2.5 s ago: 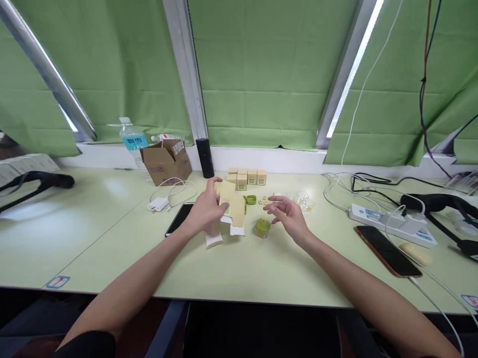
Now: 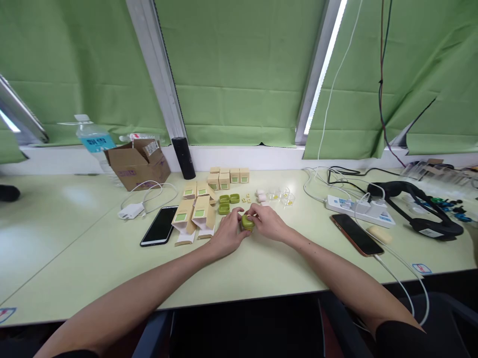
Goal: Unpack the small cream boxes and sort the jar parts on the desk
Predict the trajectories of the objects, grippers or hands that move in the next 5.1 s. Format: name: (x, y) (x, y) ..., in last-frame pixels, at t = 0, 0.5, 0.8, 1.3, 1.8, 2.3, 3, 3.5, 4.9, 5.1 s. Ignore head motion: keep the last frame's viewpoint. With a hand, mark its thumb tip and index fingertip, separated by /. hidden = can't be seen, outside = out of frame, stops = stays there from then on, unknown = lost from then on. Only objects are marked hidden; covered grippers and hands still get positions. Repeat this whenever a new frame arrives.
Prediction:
green jar lid: (246, 222) (270, 188) (289, 173) (283, 178) (253, 203) (235, 214) (240, 217) hidden (237, 207) (236, 207)
clear jar base: (248, 227) (248, 224) (274, 200) (281, 198) hidden hidden hidden hidden hidden hidden
white jar insert: hidden (265, 192) (283, 175) (278, 180) (249, 209) (242, 213) (247, 216) (242, 215) (267, 210) (267, 211)
left hand: (248, 231)/(245, 212) (250, 230)/(251, 217) (274, 207)/(272, 196) (280, 203)/(276, 192) (249, 219)/(254, 196) (248, 219)/(247, 211) (241, 220)/(249, 220) (238, 218)/(245, 222) (239, 215)/(238, 202) (238, 215)/(237, 202)
right hand: (251, 216)/(250, 219) (272, 182)/(276, 186) (293, 167)/(297, 173) (287, 171)/(290, 177) (254, 203)/(256, 202) (250, 221)/(241, 209) (248, 221)/(239, 214) (243, 218)/(240, 215) (271, 213)/(267, 211) (272, 215)/(268, 213)

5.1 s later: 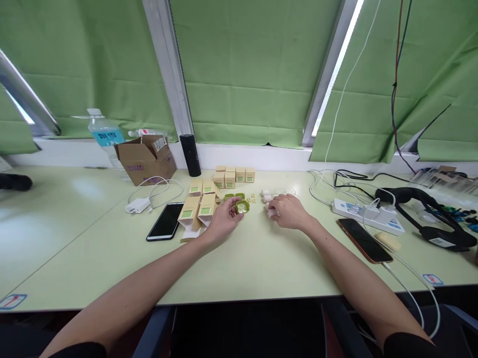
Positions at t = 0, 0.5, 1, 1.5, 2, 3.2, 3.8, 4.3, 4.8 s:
green jar lid: (242, 207) (242, 207) (243, 202) (251, 209) (253, 210) (249, 218) stops
left hand: (243, 214)/(242, 202) (247, 215)/(242, 202) (244, 202)/(248, 204) (252, 217)/(251, 201) (252, 217)/(247, 198) (247, 207)/(245, 223) (247, 207)/(246, 225) (246, 208)/(250, 213) (253, 215)/(256, 209)
right hand: (276, 216)/(272, 214) (276, 214)/(272, 208) (261, 210)/(258, 205) (260, 210)/(256, 201) (254, 217)/(250, 199) (253, 221)/(246, 208) (255, 219)/(246, 205) (251, 219)/(247, 208) (258, 213)/(252, 216)

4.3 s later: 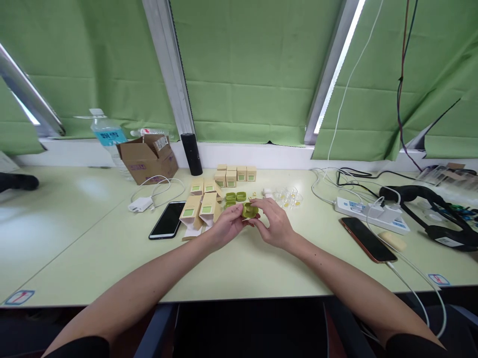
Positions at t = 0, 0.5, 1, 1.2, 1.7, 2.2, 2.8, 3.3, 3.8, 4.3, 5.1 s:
green jar lid: (250, 212) (251, 215) (234, 196) (232, 196) (238, 201) (241, 203) (244, 205) stops
tiny yellow jar pin: hidden (255, 205) (257, 192) (252, 190) (251, 191) hidden hidden hidden hidden hidden hidden
small cream box with green label: (232, 178) (232, 178) (232, 178) (232, 178) (232, 178) (232, 178) (232, 178) (234, 179) (235, 180) (253, 204) (255, 224)
left hand: (247, 206)/(251, 212) (254, 214)/(257, 208) (240, 199)/(238, 193) (237, 200)/(233, 196) (246, 209)/(242, 212) (253, 211)/(247, 213) (224, 179)/(227, 175) (233, 184)/(237, 177) (229, 183)/(234, 175) (236, 197)/(252, 196) (246, 233)/(254, 215)
right hand: (252, 218)/(248, 207) (259, 212)/(253, 215) (260, 191)/(259, 193) (255, 189)/(253, 189) (255, 187)/(253, 188) (273, 206)/(270, 211) (264, 225)/(261, 228) (260, 230)/(257, 233) (261, 227)/(257, 229) (276, 201)/(270, 193) (273, 221)/(257, 208)

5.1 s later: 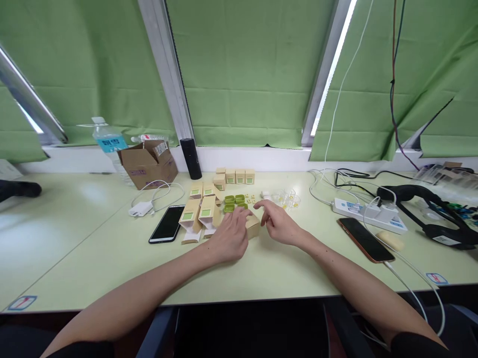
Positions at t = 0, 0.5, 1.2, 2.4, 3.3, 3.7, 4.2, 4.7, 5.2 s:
small cream box with green label: (252, 226) (250, 224) (249, 221) (256, 226) (247, 220) (250, 226) (238, 209) (235, 203) (253, 210)
green jar lid: hidden hidden hidden hidden (251, 216) (255, 220) (266, 202) (255, 228) (256, 230)
clear jar base: hidden hidden hidden hidden hidden hidden (263, 208) (255, 236) (255, 236)
left hand: (245, 235)/(253, 217) (241, 233)/(245, 211) (249, 229)/(250, 210) (248, 232)/(258, 223) (248, 229)/(252, 208) (247, 233)/(256, 212) (237, 216)/(236, 195) (232, 201)/(231, 190) (239, 209)/(251, 203)
right hand: (271, 223)/(255, 210) (255, 229)/(249, 212) (253, 225)/(252, 207) (258, 234)/(251, 208) (265, 216)/(263, 221) (258, 222)/(254, 225) (271, 199)/(276, 203) (258, 221)/(256, 220) (257, 217)/(250, 208)

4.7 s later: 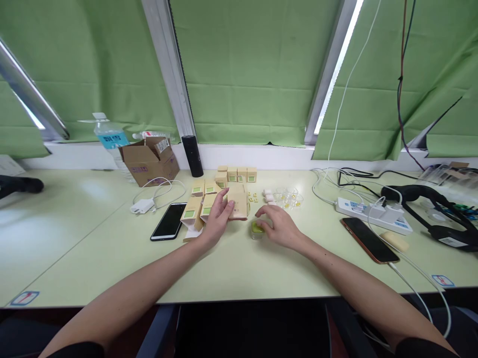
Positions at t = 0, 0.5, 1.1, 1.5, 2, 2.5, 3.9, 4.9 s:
small cream box with green label: (237, 201) (255, 209) (256, 203) (256, 204) (255, 204) (255, 205) (256, 207) (242, 192)
left hand: (234, 199)/(232, 188) (241, 207)/(253, 201) (251, 224)/(248, 198) (250, 222)/(248, 199) (251, 223)/(248, 200) (252, 227)/(249, 199) (258, 233)/(250, 204) (241, 202)/(240, 197)
right hand: (260, 220)/(258, 218) (259, 215)/(252, 206) (254, 216)/(258, 203) (253, 217)/(254, 205) (251, 220)/(254, 208) (253, 216)/(257, 207) (254, 217)/(255, 206) (259, 209)/(259, 206)

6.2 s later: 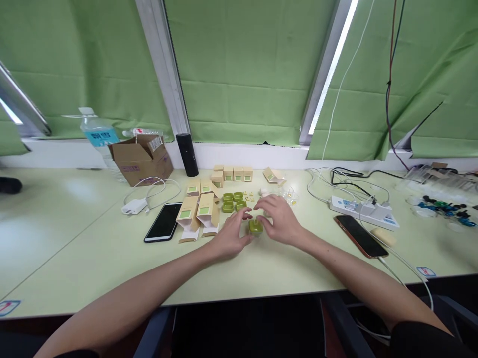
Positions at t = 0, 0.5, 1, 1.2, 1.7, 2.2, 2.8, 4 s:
green jar lid: (255, 226) (255, 227) (255, 228) (256, 228) (258, 219) (255, 223) (240, 204) (243, 208)
clear jar base: (255, 234) (255, 236) (254, 237) (255, 237) (254, 232) (256, 238) (263, 236) (282, 209)
left hand: (254, 237)/(252, 212) (257, 245)/(254, 219) (255, 238)/(255, 215) (256, 239)/(256, 220) (260, 237)/(255, 231) (256, 231)/(257, 214) (241, 209)/(237, 198) (245, 211)/(242, 204)
right hand: (260, 213)/(255, 210) (261, 220)/(254, 220) (258, 225)/(257, 222) (257, 228)/(259, 226) (262, 215)/(264, 218) (259, 211)/(260, 217) (268, 239)/(276, 242) (286, 200)/(282, 203)

